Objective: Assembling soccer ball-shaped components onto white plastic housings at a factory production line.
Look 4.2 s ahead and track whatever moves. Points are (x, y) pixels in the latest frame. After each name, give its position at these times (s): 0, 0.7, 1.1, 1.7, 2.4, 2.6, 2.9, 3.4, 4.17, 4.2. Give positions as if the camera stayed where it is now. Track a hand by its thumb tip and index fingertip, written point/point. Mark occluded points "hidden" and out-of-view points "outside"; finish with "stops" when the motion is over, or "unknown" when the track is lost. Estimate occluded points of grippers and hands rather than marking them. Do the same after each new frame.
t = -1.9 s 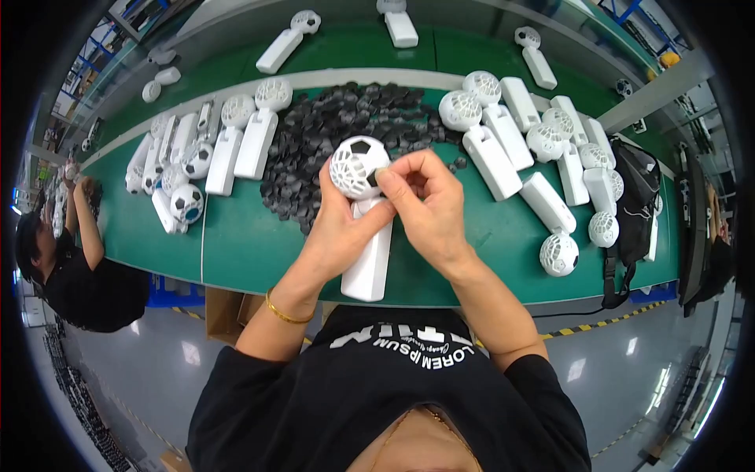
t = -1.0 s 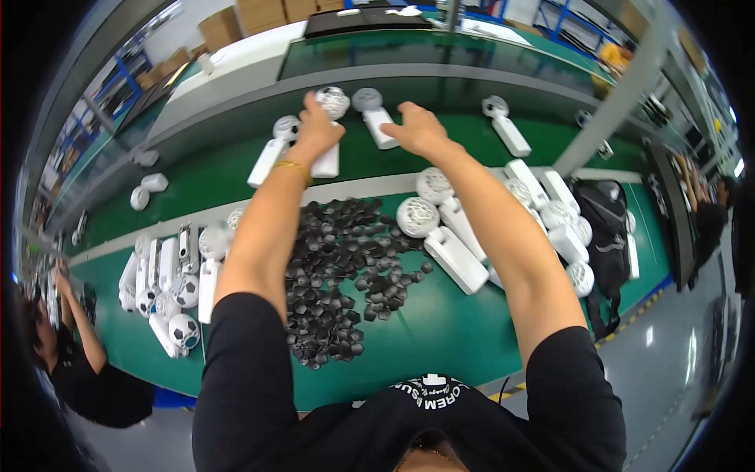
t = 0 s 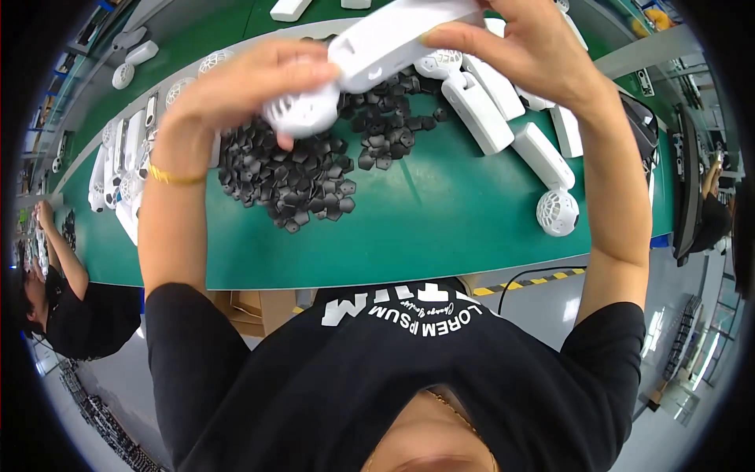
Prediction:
white soccer-ball fan: (368, 57) (277, 151) (284, 151) (290, 147) (312, 152) (314, 155) (321, 171) (282, 146) (274, 159) (272, 163)
black pentagon patch: hidden (384, 159) (379, 160) (390, 179) (354, 203) (350, 210) (341, 241) (317, 196) (314, 163) (312, 164)
black pentagon patch: hidden hidden hidden hidden hidden hidden hidden (409, 139) (345, 199) (341, 201)
left hand: (337, 68)/(343, 84) (274, 178)/(309, 159) (283, 176)/(313, 159) (289, 160)/(325, 150) (322, 172)/(337, 156) (326, 179)/(336, 161) (322, 210)/(326, 188) (283, 170)/(309, 151) (274, 157)/(316, 147) (274, 157)/(317, 147)
right hand: (438, 37)/outside (391, 168)/(388, 153) (389, 160)/(390, 151) (396, 180)/(391, 172) (358, 201)/(362, 193) (355, 205)/(359, 192) (346, 236)/(352, 209) (414, 145)/(416, 132) (356, 196)/(358, 184) (348, 204)/(352, 192)

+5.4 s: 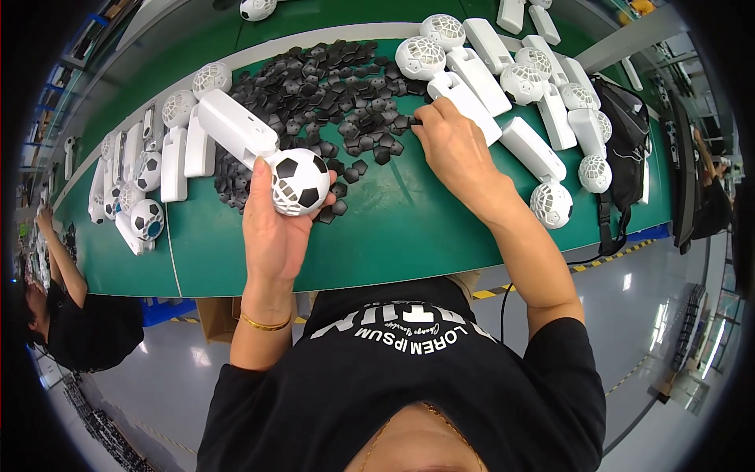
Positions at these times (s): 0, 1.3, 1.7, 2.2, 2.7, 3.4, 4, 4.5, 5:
white soccer-ball fan: (263, 151) (275, 139) (290, 145) (288, 146) (308, 162) (273, 207) (273, 207) (285, 203) (335, 173)
black pentagon patch: (285, 169) (290, 131) (301, 123) (294, 125) hidden hidden hidden hidden hidden
black pentagon patch: (308, 197) (321, 156) (332, 140) (326, 140) (345, 108) (294, 149) (292, 147) (302, 139) hidden
black pentagon patch: (415, 122) (374, 150) (338, 180) (334, 181) (353, 156) (257, 142) (255, 142) (267, 133) (314, 101)
black pentagon patch: hidden hidden hidden hidden hidden hidden hidden (356, 165) (335, 133)
left hand: (253, 163)/(299, 154) (257, 133)/(314, 123) (268, 133)/(330, 115) (264, 137)/(330, 112) (278, 200)/(230, 120) (298, 194)/(269, 156) (296, 190)/(270, 158) (308, 187)/(278, 150) (362, 156)/(296, 107)
right hand: (421, 130)/(424, 117) (386, 151)/(378, 147) (346, 184)/(346, 170) (338, 180)/(342, 123) (351, 173)/(325, 96) (361, 173)/(361, 164) (384, 166)/(382, 156) (363, 158)/(371, 153) (344, 134)/(353, 133)

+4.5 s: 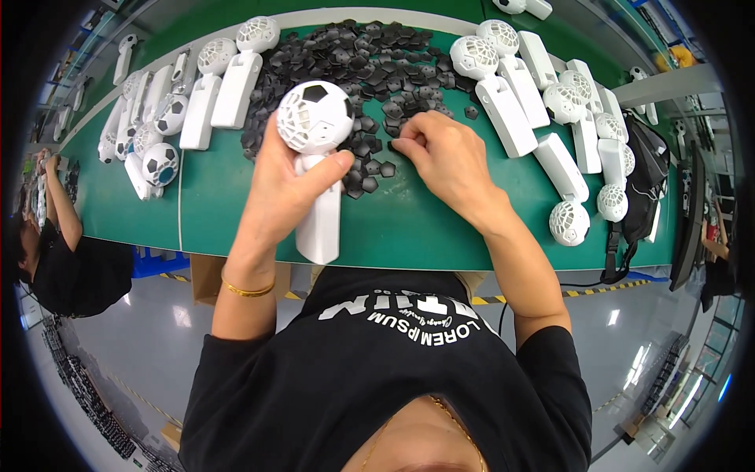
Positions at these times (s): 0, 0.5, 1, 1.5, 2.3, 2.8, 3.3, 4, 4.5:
white soccer-ball fan: (317, 168) (387, 143) (395, 138) (398, 139) outside outside hidden hidden hidden
white soccer-ball fan: (523, 6) (523, 6) (523, 6) (523, 6) (523, 6) (601, 40) (445, 37) (264, 139) (264, 141)
black pentagon patch: (314, 93) (371, 72) (380, 70) (395, 73) hidden hidden hidden hidden hidden
black pentagon patch: (393, 145) (389, 107) (398, 105) (405, 108) outside hidden hidden hidden hidden
black pentagon patch: hidden hidden hidden hidden hidden hidden hidden (389, 167) (374, 159)
left hand: (347, 155)/(320, 113) (410, 136)/(348, 74) (414, 136)/(355, 71) (407, 144)/(367, 65) outside outside outside/(468, 40) (278, 129)/(301, 104) (285, 130)/(307, 112)
right hand: (401, 140)/(411, 136) (399, 110)/(406, 111) (408, 102)/(415, 108) (416, 112)/(429, 99) (536, 7)/outside (565, 41)/(581, 32) (462, 84)/(452, 9) (399, 168)/(403, 153) (390, 164)/(392, 155)

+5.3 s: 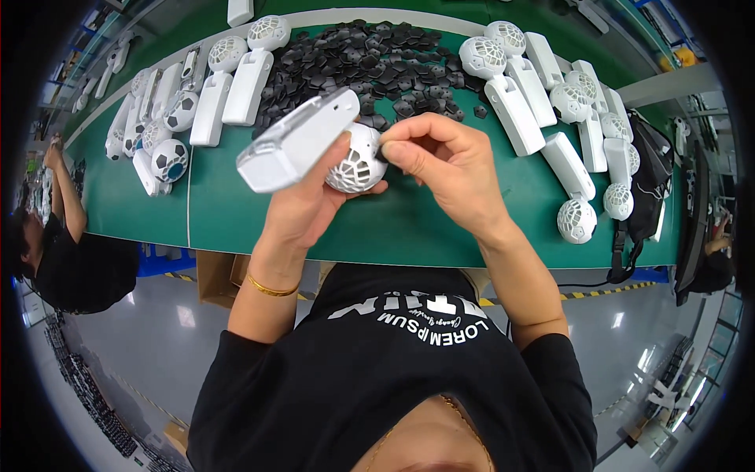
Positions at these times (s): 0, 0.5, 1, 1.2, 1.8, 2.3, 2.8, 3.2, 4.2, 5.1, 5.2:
white soccer-ball fan: (316, 146) (310, 200) (289, 175) (284, 167) (279, 166) (306, 139) (321, 140) (316, 147) (308, 132) (331, 119) (329, 124)
black pentagon patch: (381, 151) (357, 207) (334, 180) (328, 173) (325, 169) (350, 134) (366, 126) (357, 134) (337, 136) (367, 104) (365, 105)
black pentagon patch: hidden hidden (401, 167) (403, 166) (404, 163) (424, 151) (391, 158) (381, 166) (352, 170) (391, 138) (389, 137)
black pentagon patch: hidden hidden hidden hidden hidden hidden hidden hidden hidden (436, 127) (419, 149)
left hand: (341, 134)/(352, 113) (353, 189)/(350, 166) (322, 161)/(333, 145) (311, 150)/(326, 138) (306, 145)/(324, 134) (328, 116)/(357, 115) (335, 113)/(367, 113) (326, 124)/(355, 120) (313, 116)/(347, 114) (342, 93)/(383, 94) (336, 96)/(379, 97)
right hand: (388, 151)/(388, 143) (360, 206)/(371, 187) (438, 144)/(441, 134) (417, 162)/(417, 149) (416, 168)/(410, 159) (424, 151)/(435, 150) (398, 158)/(406, 161) (382, 165)/(398, 162) (479, 122)/(484, 119) (446, 133)/(450, 123) (425, 147)/(431, 136)

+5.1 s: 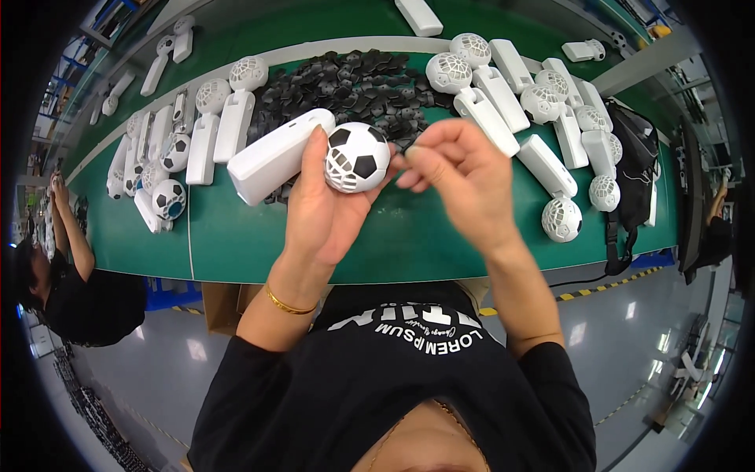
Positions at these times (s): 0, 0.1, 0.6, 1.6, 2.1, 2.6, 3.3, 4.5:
white soccer-ball fan: (307, 156) (305, 160) (308, 163) (305, 163) (289, 195) (314, 177) (353, 215) (379, 187)
black pentagon patch: (365, 166) (363, 165) (360, 148) (359, 146) (335, 193) hidden hidden hidden
black pentagon patch: (403, 151) (388, 174) (370, 180) (364, 181) (344, 224) (353, 209) (365, 188) (374, 116)
left hand: (314, 129)/(353, 125) (310, 134)/(350, 128) (309, 134)/(355, 123) (302, 134)/(349, 124) (286, 171)/(334, 151) (304, 174)/(351, 158) (392, 223)/(344, 117) (408, 165)/(353, 111)
right hand: (414, 155)/(417, 145) (393, 172)/(398, 160) (376, 184)/(387, 176) (373, 183)/(392, 178) (349, 224)/(339, 166) (355, 214)/(351, 137) (398, 151)/(388, 130) (410, 149)/(405, 134)

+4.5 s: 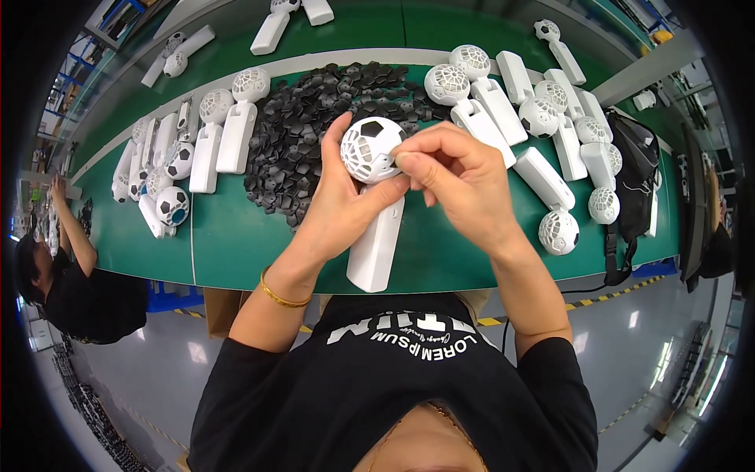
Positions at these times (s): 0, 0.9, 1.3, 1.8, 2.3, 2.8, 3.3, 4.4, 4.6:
white soccer-ball fan: (375, 198) (438, 49) (441, 7) stops
white soccer-ball fan: (316, 9) (316, 9) outside outside (363, 145) (300, 180) (303, 160) (273, 142) (262, 146)
white soccer-ball fan: (186, 52) (186, 52) (186, 52) (186, 52) (186, 52) (186, 52) (186, 52) (186, 52) outside
black pentagon patch: (394, 162) (475, 22) hidden hidden hidden hidden hidden hidden hidden
left hand: (403, 178)/(351, 123) (465, 33)/outside outside (384, 1)/outside (284, 157)/(250, 87) (312, 196)/(319, 164) (326, 189)/(322, 151) (297, 176)/(291, 133) (282, 176)/(280, 132)
right hand: (403, 162)/(399, 147) (467, 51)/(488, 23) (449, 181)/(445, 165) (454, 170)/(447, 158) (391, 180)/(416, 111) (404, 187)/(404, 159) (435, 152)/(434, 138) (310, 28)/(311, 1) (293, 29)/(304, 3)

